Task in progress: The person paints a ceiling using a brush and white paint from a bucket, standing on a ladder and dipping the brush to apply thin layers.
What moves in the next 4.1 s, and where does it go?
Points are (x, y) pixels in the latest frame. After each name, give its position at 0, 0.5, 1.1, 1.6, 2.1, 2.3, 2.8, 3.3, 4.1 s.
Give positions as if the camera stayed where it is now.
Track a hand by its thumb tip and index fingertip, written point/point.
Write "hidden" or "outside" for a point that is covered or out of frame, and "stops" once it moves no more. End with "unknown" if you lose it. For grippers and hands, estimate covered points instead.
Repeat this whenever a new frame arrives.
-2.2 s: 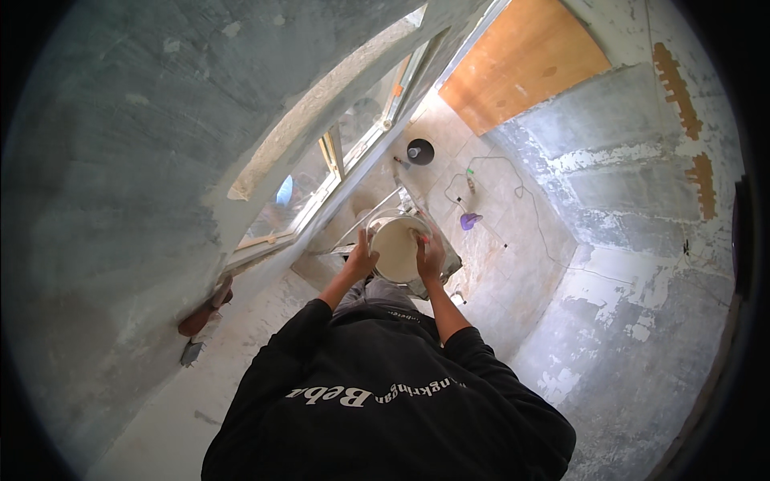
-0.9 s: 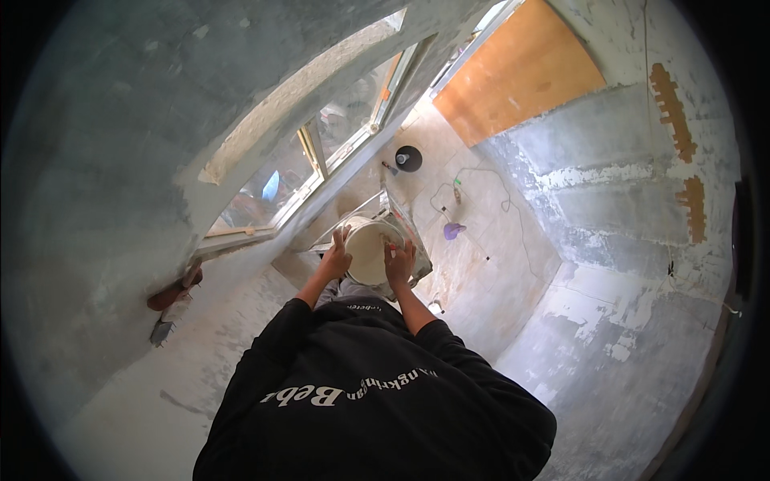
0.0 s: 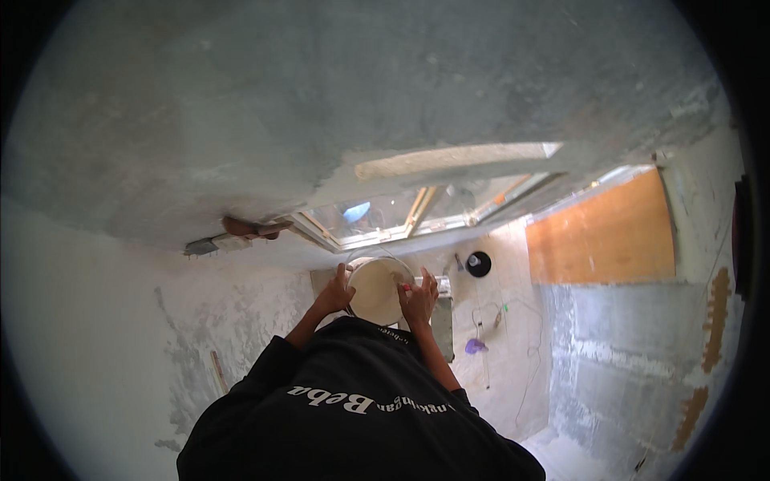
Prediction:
white paint bucket: (378, 290) (331, 270) (249, 243) (236, 241) (222, 224) (224, 228) (236, 232) (234, 229) (214, 229)
wooden paintbrush with red tip: (401, 283) (354, 265) (240, 185) (236, 146) (223, 20) (214, 52) (237, 44) (174, 47) hidden
left hand: (351, 287)/(348, 268) (294, 271)/(286, 246) (187, 255)/(183, 220) (167, 257)/(165, 219) (149, 242)/(151, 205) (150, 245)/(153, 207) (158, 245)/(159, 208) (156, 243)/(155, 211) (126, 246)/(140, 212)
right hand: (400, 287)/(408, 286) (362, 264)/(366, 254) (239, 118)/(238, 117) (260, 51)/(252, 79) outside outside outside unknown

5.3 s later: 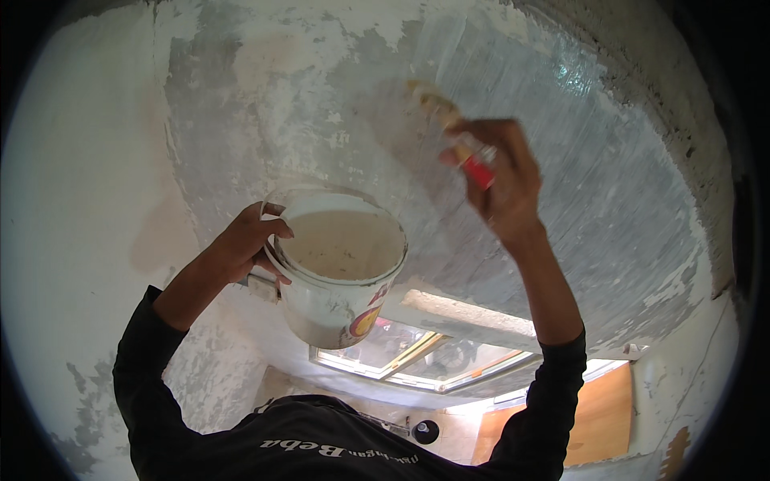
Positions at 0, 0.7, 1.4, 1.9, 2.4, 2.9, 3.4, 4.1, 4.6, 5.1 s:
wooden paintbrush with red tip: (450, 126) (406, 154) outside (408, 171) (473, 24) (410, 130) (446, 74) (396, 145) (435, 94) (441, 21)
right hand: (447, 152)/(455, 133) (409, 189)/(398, 175) outside (401, 206)/(395, 191) (481, 12)/(480, 10) (407, 166)/(402, 149) (466, 65)/(465, 62) (395, 183)/(387, 168) (443, 85)/(450, 83) (446, 34)/(451, 24)

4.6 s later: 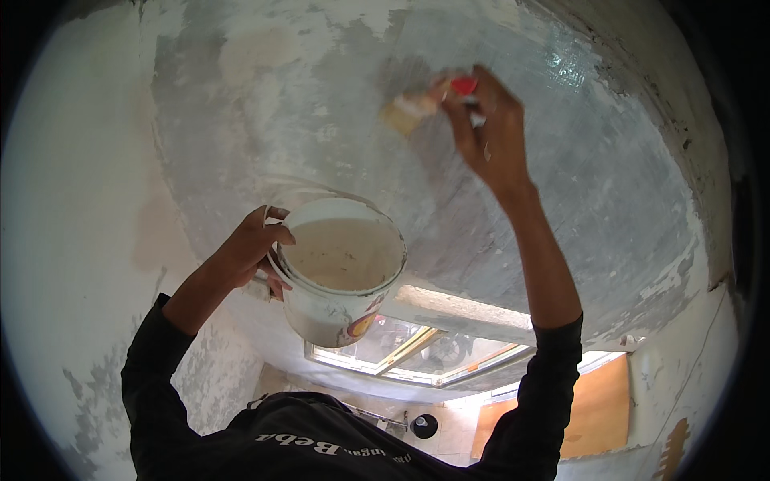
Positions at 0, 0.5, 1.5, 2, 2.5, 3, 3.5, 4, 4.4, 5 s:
white paint bucket: (340, 271) (341, 272) (333, 275) (334, 277) (341, 279) (336, 280) (338, 282) (334, 282) (332, 290) (341, 319)
wooden paintbrush with red tip: (428, 101) (434, 28) (479, 69) (406, 192) (475, 95) (400, 202) (457, 117) (390, 227) (431, 179) (384, 315)
left hand: (289, 238)/(287, 221) (294, 238)/(291, 220) (288, 242)/(284, 223) (289, 245)/(285, 227) (295, 250)/(292, 231) (291, 257)/(287, 236) (290, 259)/(287, 241) (293, 265)/(289, 248) (293, 280)/(287, 259) (301, 313)/(298, 276)
right hand: (436, 92)/(443, 89) (439, 40)/(444, 31) (465, 88)/(476, 73) (402, 220)/(410, 203) (465, 117)/(492, 103) (399, 225)/(408, 213) (434, 156)/(457, 136) (391, 246)/(397, 235) (439, 200)/(457, 183) (388, 314)/(390, 306)

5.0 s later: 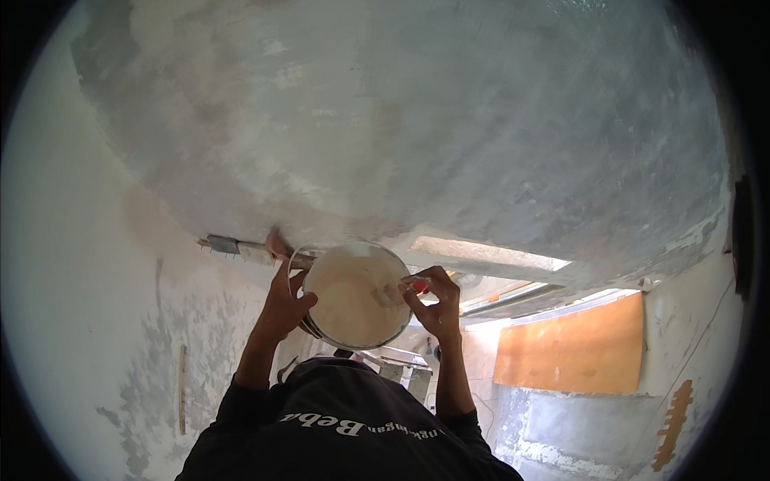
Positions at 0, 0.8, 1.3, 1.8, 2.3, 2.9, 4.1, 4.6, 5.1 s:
white paint bucket: (356, 296) (373, 313) (366, 324) (369, 336) (381, 359) (379, 347) (383, 337) stops
wooden paintbrush with red tip: (402, 290) (402, 311) (395, 317) (397, 329) (400, 359) (399, 350) (402, 343) (408, 342) (408, 340)
left hand: (313, 299)/(303, 255) (336, 310)/(337, 283) (330, 327)/(328, 300) (337, 340)/(338, 316) (358, 351)/(363, 335) (359, 338)/(367, 322) (366, 324)/(378, 311) (370, 328)/(379, 313) (368, 331)/(376, 315)
right hand: (406, 288)/(408, 279) (414, 308)/(416, 300) (413, 316)/(413, 309) (421, 339)/(415, 339) (407, 365)/(410, 367) (413, 364)/(413, 369) (409, 367)/(411, 370) stops

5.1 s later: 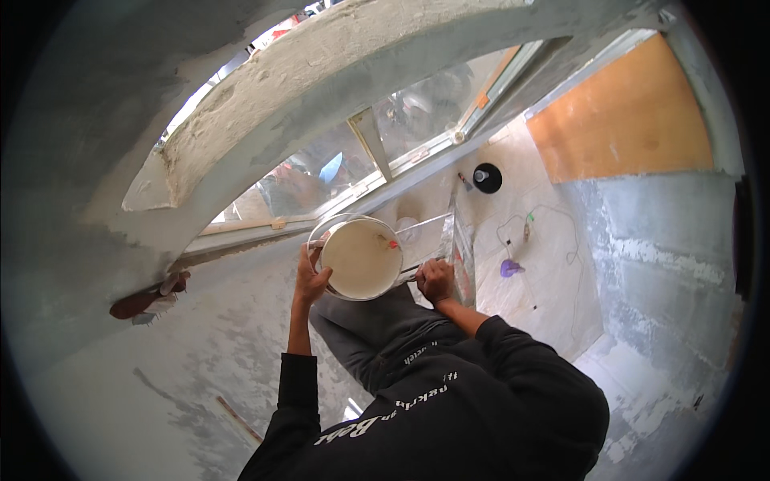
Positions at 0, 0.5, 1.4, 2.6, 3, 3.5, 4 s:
white paint bucket: (360, 257) (333, 272) (287, 315) (264, 326) (264, 353) (262, 388) (259, 409)
wooden paintbrush with red tip: (387, 242) (345, 237) (283, 287) (258, 320) (283, 350) (261, 390) (272, 398)
left hand: (328, 269)/(322, 244) (314, 305)/(291, 288) (285, 343)/(259, 343) (271, 354)/(253, 357) (280, 382)/(257, 387) (283, 418)/(251, 425) (277, 429)/(248, 441)
right hand: (419, 267)/(426, 273) (403, 252)/(402, 242) (299, 287)/(291, 281) (261, 332)/(257, 316) (282, 358)/(276, 336) (248, 396)/(243, 375) (257, 404)/(255, 385)

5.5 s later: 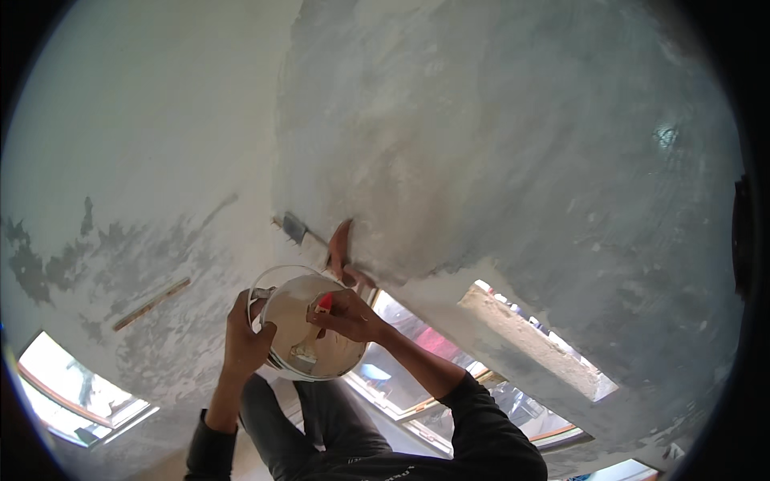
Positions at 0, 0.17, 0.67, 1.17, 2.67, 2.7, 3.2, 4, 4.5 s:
white paint bucket: (313, 327) (326, 307) (392, 221) (406, 220) (392, 217) (392, 217) (392, 223) (385, 219) (381, 219)
wooden paintbrush with red tip: (314, 329) (332, 299) (487, 77) outside (505, 34) (505, 32) outside (514, 30) (496, 87)
left hand: (269, 318)/(264, 288) (283, 293)/(283, 266) (359, 154)/(356, 145) (385, 159)/(381, 149) (377, 155)/(370, 145) (377, 155)/(370, 145) (383, 162)/(376, 150) (374, 154)/(369, 158) (369, 156)/(367, 154)
right hand: (313, 314)/(311, 313) (337, 273)/(337, 277) (511, 40)/(508, 47) outside (502, 6)/(505, 10) (505, 2)/(508, 6) outside (508, 4)/(515, 9) (502, 118)/(485, 94)

